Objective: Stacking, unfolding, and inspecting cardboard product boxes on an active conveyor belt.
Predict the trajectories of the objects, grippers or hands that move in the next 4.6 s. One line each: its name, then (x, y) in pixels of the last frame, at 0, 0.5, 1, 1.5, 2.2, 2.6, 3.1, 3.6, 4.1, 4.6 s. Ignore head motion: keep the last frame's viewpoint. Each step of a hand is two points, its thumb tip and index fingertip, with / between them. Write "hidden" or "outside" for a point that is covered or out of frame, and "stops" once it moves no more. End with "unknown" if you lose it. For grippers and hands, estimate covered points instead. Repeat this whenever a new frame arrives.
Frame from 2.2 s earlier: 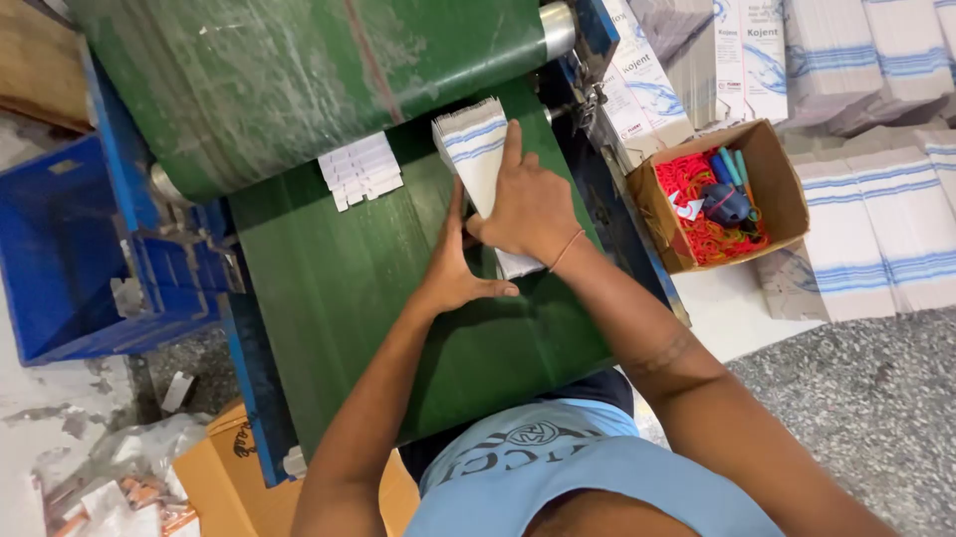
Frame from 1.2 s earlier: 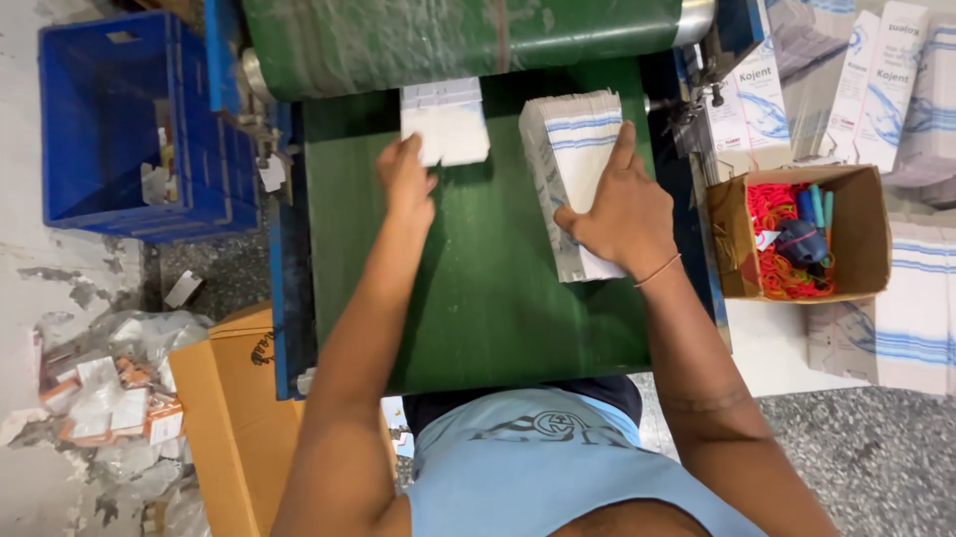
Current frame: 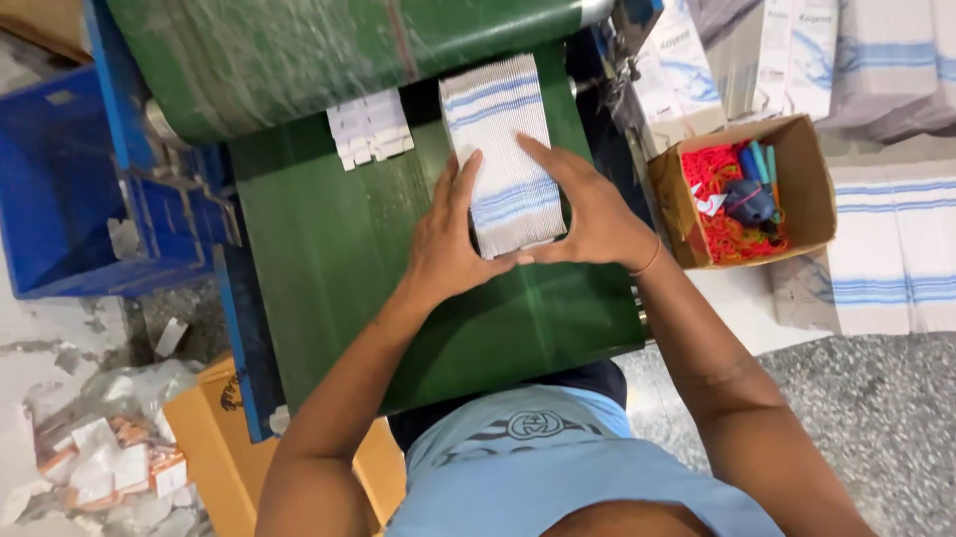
stack of flat white and blue cartons: (502, 157) (489, 146) (492, 296) (610, 323) (699, 351) (560, 302) (540, 321) (519, 334) (574, 244) (602, 212)
red rubber band: hidden hidden hidden hidden hidden hidden (412, 261) (463, 213) (592, 197) (592, 238)
left hand: (523, 258)/(471, 149) (527, 278)/(453, 154) (500, 321)/(488, 284) (590, 251)/(585, 223) (698, 192)/(690, 188) (515, 308)/(506, 301) (323, 186)/(345, 203) (450, 294)/(486, 208) (511, 342)/(498, 296) (531, 327)/(517, 326)
right hand: (523, 259)/(526, 136) (484, 191)/(551, 82) (546, 321)/(523, 244) (637, 365)/(596, 313) (729, 400)/(676, 328) (601, 333)/(548, 291) (584, 350)/(521, 293) (562, 363)/(520, 286) (593, 263)/(552, 242) (609, 244)/(592, 208)

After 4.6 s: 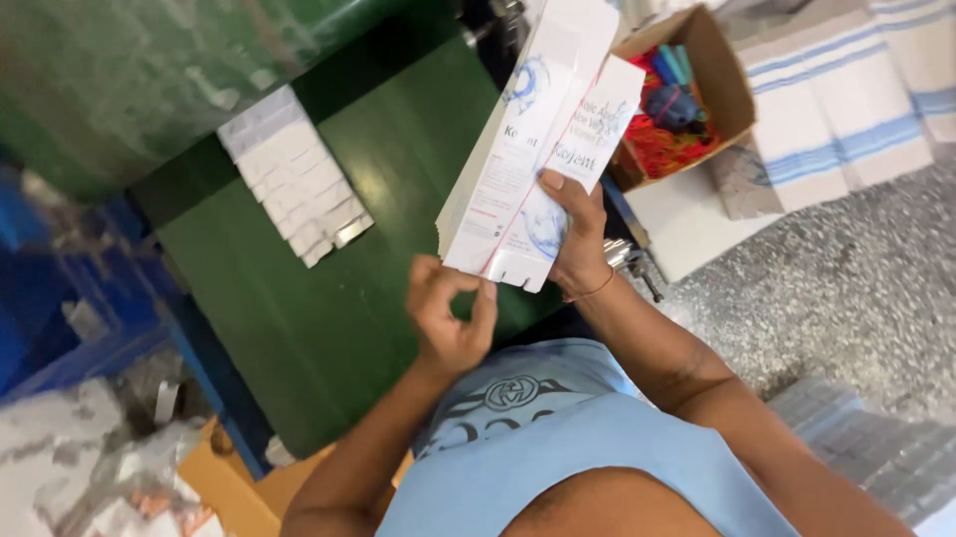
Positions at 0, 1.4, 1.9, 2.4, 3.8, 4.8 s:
stack of flat white and blue cartons: (538, 149) (912, 128) hidden hidden hidden hidden
stack of flat white and blue cartons: (294, 175) (294, 175) (294, 175) (294, 175) (246, 157) (234, 153)
left hand: (497, 283)/(482, 286) (563, 345)/(568, 330) (569, 350)/(576, 330) (565, 335)/(571, 319) (262, 139)/(237, 138) (260, 149)/(234, 139)
right hand: (552, 180)/(530, 149) (890, 81)/(914, 86) unknown

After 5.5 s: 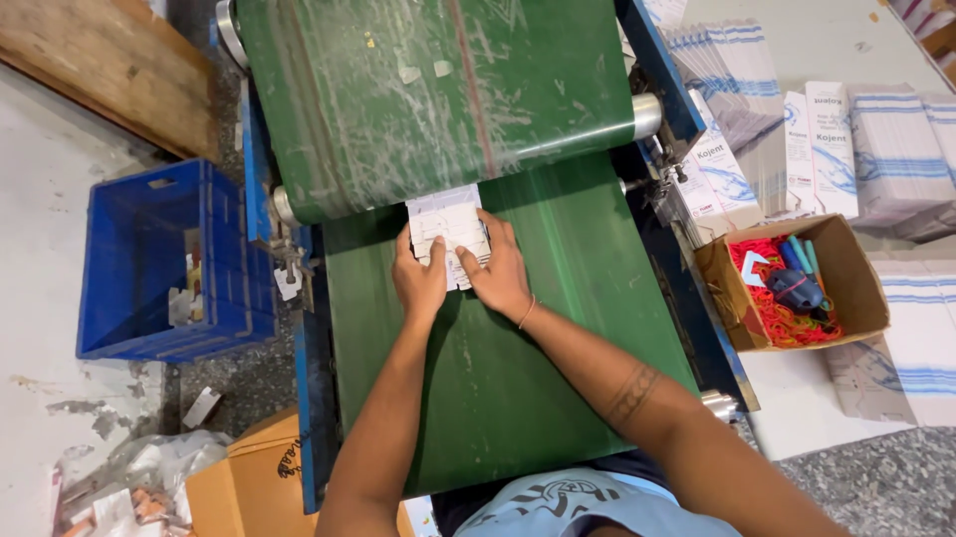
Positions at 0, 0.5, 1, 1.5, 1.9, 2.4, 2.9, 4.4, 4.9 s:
stack of flat white and blue cartons: (447, 228) (451, 229) (452, 230) (451, 231) (452, 231) (447, 231) (447, 231) (538, 246) (540, 250)
left hand: (439, 238)/(416, 221) (443, 243)/(420, 226) (443, 248)/(421, 232) (445, 253)/(420, 235) (442, 251)/(417, 232) (435, 216)/(419, 199) (439, 225)/(419, 204) (562, 322)/(523, 225) (580, 344)/(524, 244)
right hand: (464, 250)/(482, 209) (469, 254)/(487, 211) (469, 259)/(488, 217) (469, 266)/(487, 220) (467, 261)/(489, 218) (462, 225)/(471, 191) (449, 234)/(454, 193) (540, 324)/(536, 225) (540, 275)/(547, 202)

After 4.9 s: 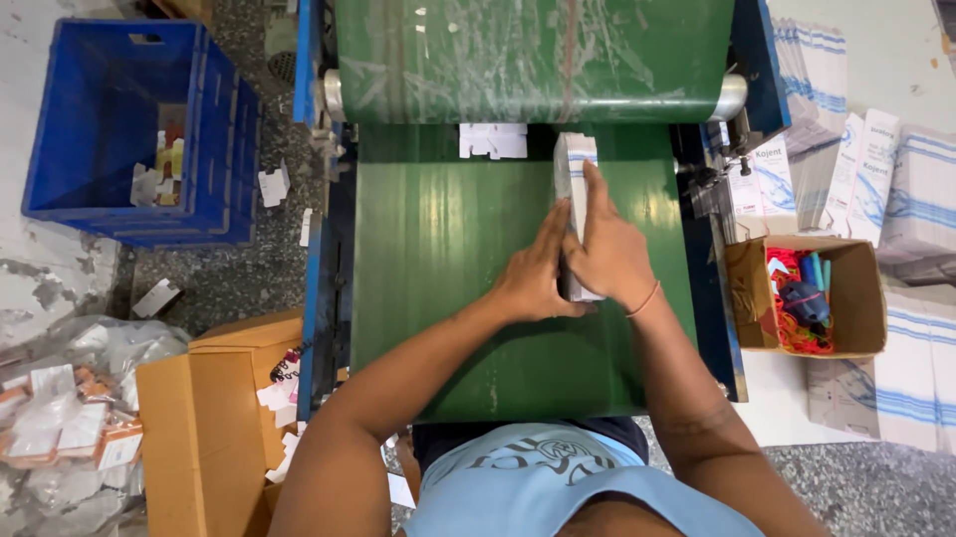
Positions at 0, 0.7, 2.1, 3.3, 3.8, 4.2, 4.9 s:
stack of flat white and blue cartons: (577, 209) (563, 221) (570, 204) (570, 228) (571, 238) (569, 245) (571, 191)
small batch of flat white cartons: (493, 140) (493, 140) (493, 140) (493, 140) (493, 140) (493, 140) (487, 160)
left hand: (591, 311)/(560, 199) (577, 323)/(543, 212) (556, 310)/(544, 236) (567, 346)/(547, 265) (569, 355)/(552, 275) (567, 357)/(553, 283) (423, 209)/(427, 206)
right hand: (571, 234)/(599, 159) (561, 250)/(586, 173) (557, 233)/(590, 153) (561, 262)/(593, 181) (560, 274)/(594, 191) (561, 280)/(592, 199) (558, 215)/(589, 134)

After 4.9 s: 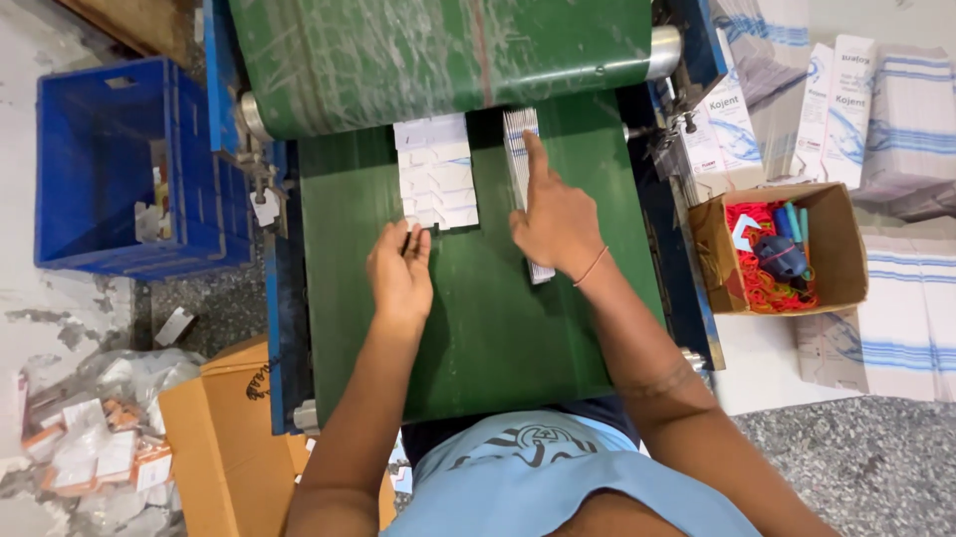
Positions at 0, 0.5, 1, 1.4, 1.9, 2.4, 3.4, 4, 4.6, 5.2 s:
stack of flat white and blue cartons: (527, 191) (525, 190) (542, 196) (550, 179) (515, 206) (512, 200) (517, 216) (516, 225) stops
small batch of flat white cartons: (436, 173) (450, 151) (422, 168) (481, 204) hidden hidden hidden hidden hidden hidden
left hand: (391, 227)/(397, 223) (414, 134)/(418, 138) (394, 191)/(391, 170) (442, 292)/(423, 231) (517, 295)/(497, 184) (527, 288)/(498, 180) (546, 319)/(502, 210) (542, 330)/(503, 221) (544, 340)/(504, 226) (547, 326)/(505, 214)
right hand: (519, 217)/(536, 129) (518, 219)/(536, 131) (545, 212)/(563, 134) (545, 215)/(565, 130) (513, 302)/(508, 206) (505, 295)/(506, 194) (508, 268)/(517, 178) (511, 279)/(518, 188) (511, 287)/(520, 193) (516, 272)/(524, 185)

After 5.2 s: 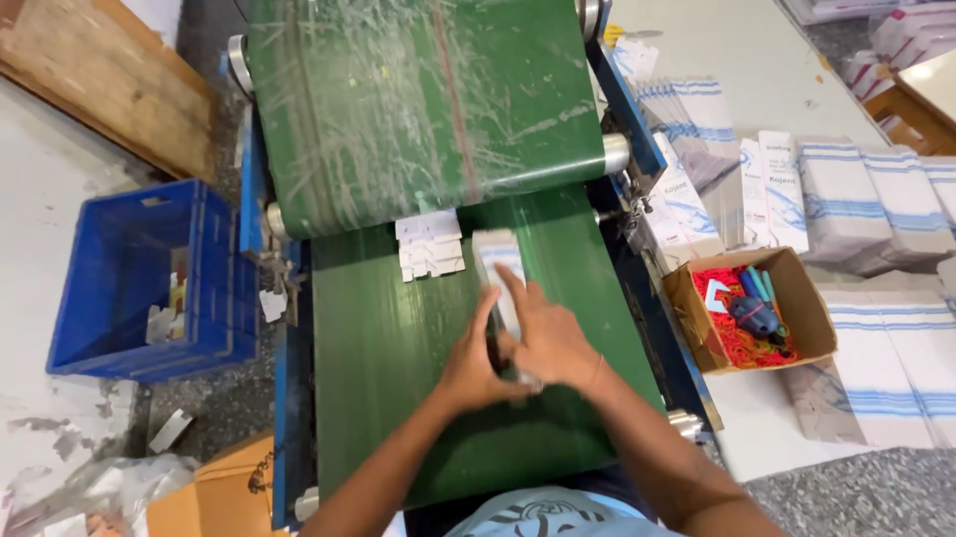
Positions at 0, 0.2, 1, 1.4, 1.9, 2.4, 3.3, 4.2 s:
stack of flat white and blue cartons: (505, 298) (508, 261) (507, 275) (502, 279) (504, 283) (512, 287) (516, 282) (505, 265)
small batch of flat white cartons: (430, 245) (430, 245) (430, 245) (427, 242) (426, 233) (436, 211) hidden hidden
left hand: (534, 387)/(490, 286) (537, 348)/(494, 244) (534, 359)/(491, 258) (453, 283)/(449, 270) (396, 266)/(386, 264) (410, 207)/(406, 210) (528, 372)/(500, 277) (540, 352)/(492, 262)
right hand: (502, 336)/(503, 260) (502, 286)/(504, 212) (506, 297)/(504, 222) (501, 302)/(501, 225) (503, 307)/(501, 233) (509, 306)/(508, 233) (529, 382)/(523, 281) (511, 331)/(505, 248)

